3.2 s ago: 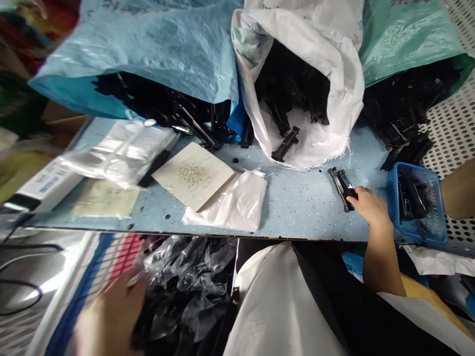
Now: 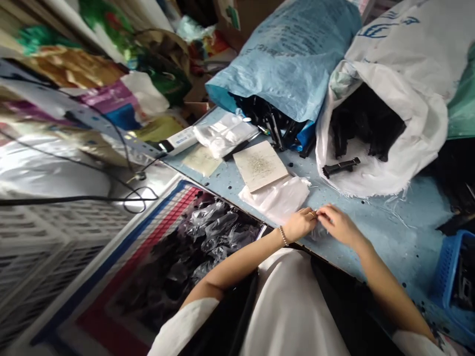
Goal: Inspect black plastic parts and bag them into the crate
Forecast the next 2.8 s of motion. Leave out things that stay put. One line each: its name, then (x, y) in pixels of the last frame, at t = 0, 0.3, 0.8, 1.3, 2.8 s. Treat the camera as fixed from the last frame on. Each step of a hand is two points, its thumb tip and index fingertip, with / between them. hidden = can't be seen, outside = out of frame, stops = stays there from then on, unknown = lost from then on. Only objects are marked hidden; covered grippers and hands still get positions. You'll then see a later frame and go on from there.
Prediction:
small clear plastic bag: (318, 227) (310, 217) (295, 190) (297, 188) hidden
left hand: (312, 220)/(311, 224) (271, 192)/(277, 181) (269, 180)/(274, 168) (277, 187)/(275, 173) (267, 188)/(270, 174)
right hand: (321, 211)/(316, 207) (317, 209)/(313, 209) (276, 203)/(276, 194) (274, 194)/(276, 185) (316, 207)/(313, 200)

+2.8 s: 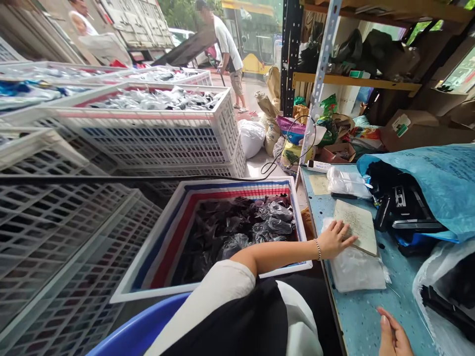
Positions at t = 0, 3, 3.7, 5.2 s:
black plastic part: (449, 311) outside (427, 344) hidden
left hand: (345, 244)/(357, 236) (463, 337)/(465, 320) (425, 352)/(441, 324) outside

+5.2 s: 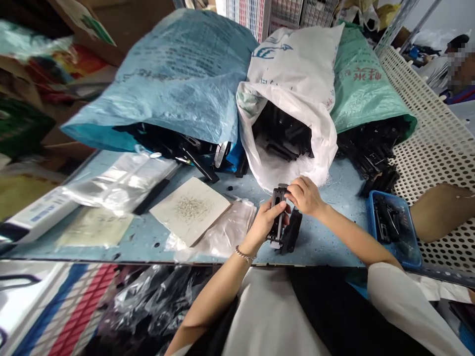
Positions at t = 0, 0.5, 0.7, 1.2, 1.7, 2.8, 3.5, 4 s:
black plastic part: (278, 215) (270, 210) (266, 208) (271, 213) (267, 207) hidden hidden hidden
black plastic part: hidden (279, 165) (279, 165) (279, 165) (279, 165) (275, 200) (269, 211) (275, 227)
left hand: (285, 200)/(285, 207) (276, 192)/(279, 199) (274, 197)/(273, 197) (276, 193)/(277, 198) (278, 193)/(275, 199) (283, 197)/(280, 195) (278, 198)/(276, 198) (275, 216)/(271, 205)
right hand: (284, 193)/(286, 191) (271, 233)/(279, 229) (273, 225)/(280, 234) (270, 238)/(280, 236) (275, 233)/(280, 234) (289, 195)/(287, 197) (270, 240)/(277, 236) (293, 156)/(296, 156)

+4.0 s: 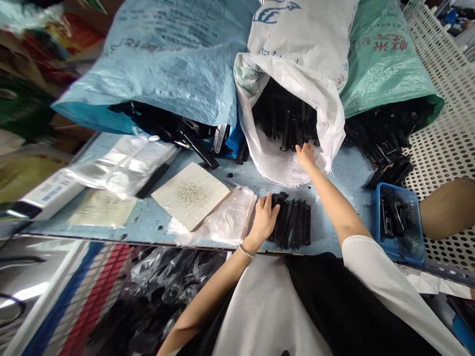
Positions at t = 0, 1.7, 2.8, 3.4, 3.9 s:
black plastic part: hidden hidden (268, 205) (270, 212) (265, 216)
right hand: (298, 144)/(300, 143) (272, 191)/(274, 194) (276, 194)/(279, 197) (277, 231)/(279, 245) (315, 222)/(311, 215)

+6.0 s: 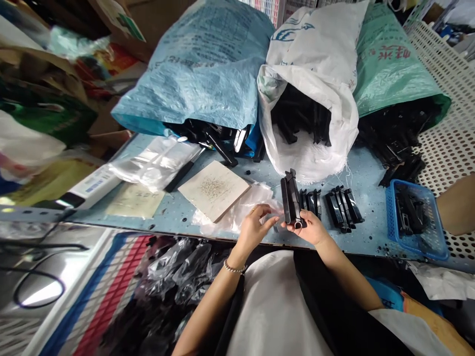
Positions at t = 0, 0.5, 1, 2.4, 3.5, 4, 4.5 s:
bundle of black plastic parts: (292, 199) (292, 199) (302, 196) (318, 189) (312, 200) (206, 266) hidden
small clear plastic bag: (266, 210) (273, 207) (283, 222) (284, 196) (311, 194) (215, 265) hidden
left hand: (281, 218)/(274, 213) (282, 210)/(278, 210) (281, 205)/(279, 215) (271, 202)/(286, 197) (303, 222)/(318, 206) (205, 256)/(211, 249) unknown
right hand: (297, 214)/(288, 214) (300, 215)/(291, 215) (310, 212)/(294, 209) (322, 204)/(311, 200) (319, 211)/(314, 214) (321, 207)/(313, 202) (323, 206)/(307, 199)

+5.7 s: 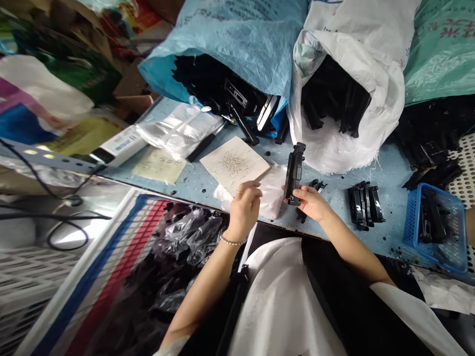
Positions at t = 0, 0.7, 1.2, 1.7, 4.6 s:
bundle of black plastic parts: (294, 174) (299, 211) (226, 246) hidden hidden
small clear plastic bag: hidden (279, 192) (236, 236) hidden hidden
bundle of black plastic parts: (315, 189) (315, 189) (315, 189) (312, 206) hidden
left hand: (256, 195)/(259, 195) (279, 212)/(291, 189) (235, 245)/(238, 227) unknown
right hand: (294, 191)/(304, 198) (306, 209)/(295, 219) (307, 216)/(294, 206) (326, 210)/(318, 199) unknown

